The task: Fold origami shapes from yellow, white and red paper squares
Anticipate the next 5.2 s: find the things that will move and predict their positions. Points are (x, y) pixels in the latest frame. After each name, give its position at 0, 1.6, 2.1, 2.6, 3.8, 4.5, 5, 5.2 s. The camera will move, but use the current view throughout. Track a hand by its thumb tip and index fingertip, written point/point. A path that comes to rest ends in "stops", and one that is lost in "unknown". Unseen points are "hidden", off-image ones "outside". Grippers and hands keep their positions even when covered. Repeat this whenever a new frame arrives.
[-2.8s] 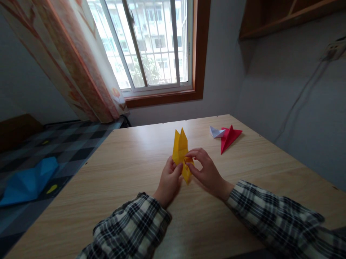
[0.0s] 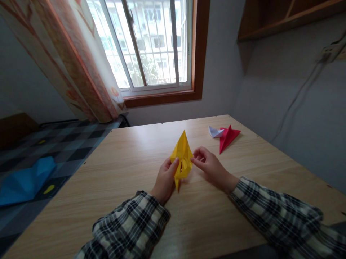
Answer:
yellow origami paper: (182, 157) (183, 164) (182, 164) (181, 159) (187, 160) (187, 164) (189, 162) (189, 161)
left hand: (181, 158)/(183, 158) (184, 160)/(185, 161) (184, 160)/(184, 161) (182, 160)/(182, 160) (186, 166)/(177, 157) (186, 164)/(182, 162) (185, 164)/(183, 161) (183, 162)/(182, 161)

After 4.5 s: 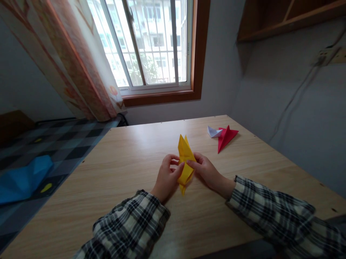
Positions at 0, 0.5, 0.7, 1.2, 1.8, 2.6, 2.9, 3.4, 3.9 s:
yellow origami paper: (186, 162) (187, 161) (187, 159) (185, 159) (184, 159) (183, 160) (184, 160) (180, 164) (176, 163)
left hand: (185, 162)/(181, 161) (184, 162)/(182, 159) (182, 160)/(181, 159) (179, 160)/(176, 159) (178, 159)/(176, 149) (178, 159)/(176, 150) (179, 161)/(179, 158) (180, 163)/(176, 161) (173, 159)/(169, 154)
right hand: (186, 161)/(185, 159) (189, 159)/(187, 156) (190, 158)/(188, 156) (188, 158)/(187, 157) (191, 154)/(190, 146) (190, 159)/(190, 157) (191, 160)/(190, 159) (193, 155)/(185, 155) (188, 159)/(184, 163)

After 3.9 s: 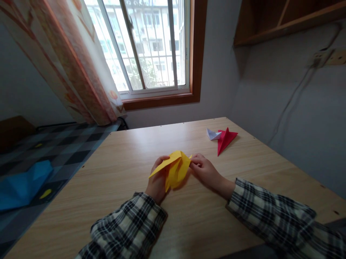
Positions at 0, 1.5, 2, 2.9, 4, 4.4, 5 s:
yellow origami paper: (175, 168) (177, 160) (182, 160) (182, 156) (187, 159) (187, 159) (181, 153)
left hand: (172, 163)/(169, 159) (168, 158)/(169, 154) (171, 157)/(173, 158) (168, 155)/(170, 157) (173, 160)/(171, 159) (168, 157)/(168, 155) (159, 152)/(160, 157)
right hand: (188, 163)/(184, 167) (192, 161)/(192, 146) (200, 145)/(196, 146) (200, 147)/(196, 150) (206, 143)/(202, 146) (205, 143)/(201, 144) (204, 142)/(197, 145)

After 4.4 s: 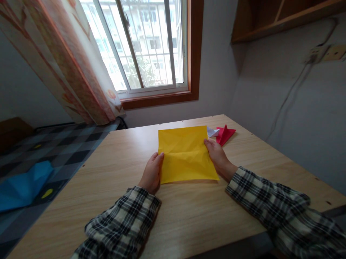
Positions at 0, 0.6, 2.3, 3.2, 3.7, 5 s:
yellow origami paper: (185, 155) (179, 149) (145, 148) (142, 142) stops
red origami paper: (224, 135) (224, 135) (224, 135) (224, 134) (231, 131) (179, 139)
left hand: (167, 154)/(167, 152) (158, 149)/(159, 154) (130, 149)/(117, 143) (154, 152)/(144, 148) (161, 151)/(157, 140) (182, 156)/(182, 156)
right hand: (203, 140)/(199, 141) (202, 139)/(195, 141) (200, 141)/(200, 152) (217, 138)/(223, 138) (229, 136)/(233, 139) (186, 154)/(187, 156)

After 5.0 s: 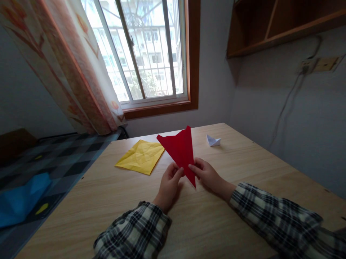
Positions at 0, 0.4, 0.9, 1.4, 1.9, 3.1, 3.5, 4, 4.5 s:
left hand: (185, 168)/(184, 168) (182, 165)/(181, 168) (188, 169)/(190, 165) (186, 167)/(189, 164) (187, 168)/(189, 166) (181, 166)/(182, 163) (183, 167)/(183, 161) (180, 166)/(179, 160) (181, 165)/(179, 160)
right hand: (188, 166)/(189, 168) (188, 164)/(189, 167) (188, 165)/(189, 167) (190, 163)/(192, 166) (191, 161)/(194, 156) (191, 164)/(191, 167) (190, 164)/(189, 164) (190, 164)/(193, 166) (192, 163)/(199, 157)

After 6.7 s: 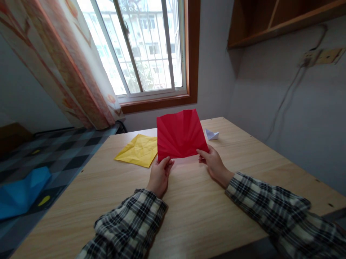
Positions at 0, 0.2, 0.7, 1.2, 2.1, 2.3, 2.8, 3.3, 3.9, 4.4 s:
red origami paper: (181, 135) (179, 136) (182, 141) (180, 140) (184, 143) (184, 138) (178, 145) (177, 144) (176, 141) (179, 145)
left hand: (170, 157)/(166, 156) (167, 156)/(163, 157) (181, 158)/(183, 156) (176, 159)/(175, 157) (170, 157)/(169, 152) (168, 155)/(166, 152) (169, 154)/(169, 153) (164, 151)/(166, 150) (161, 149)/(161, 145) (161, 151)/(160, 146)
right hand: (196, 150)/(199, 149) (193, 152)/(196, 149) (191, 156)/(191, 150) (191, 156)/(187, 151) (193, 156)/(191, 150) (194, 152)/(192, 147) (195, 148)/(193, 150) (199, 144)/(197, 150) (198, 147)/(199, 147) (200, 151)/(197, 147)

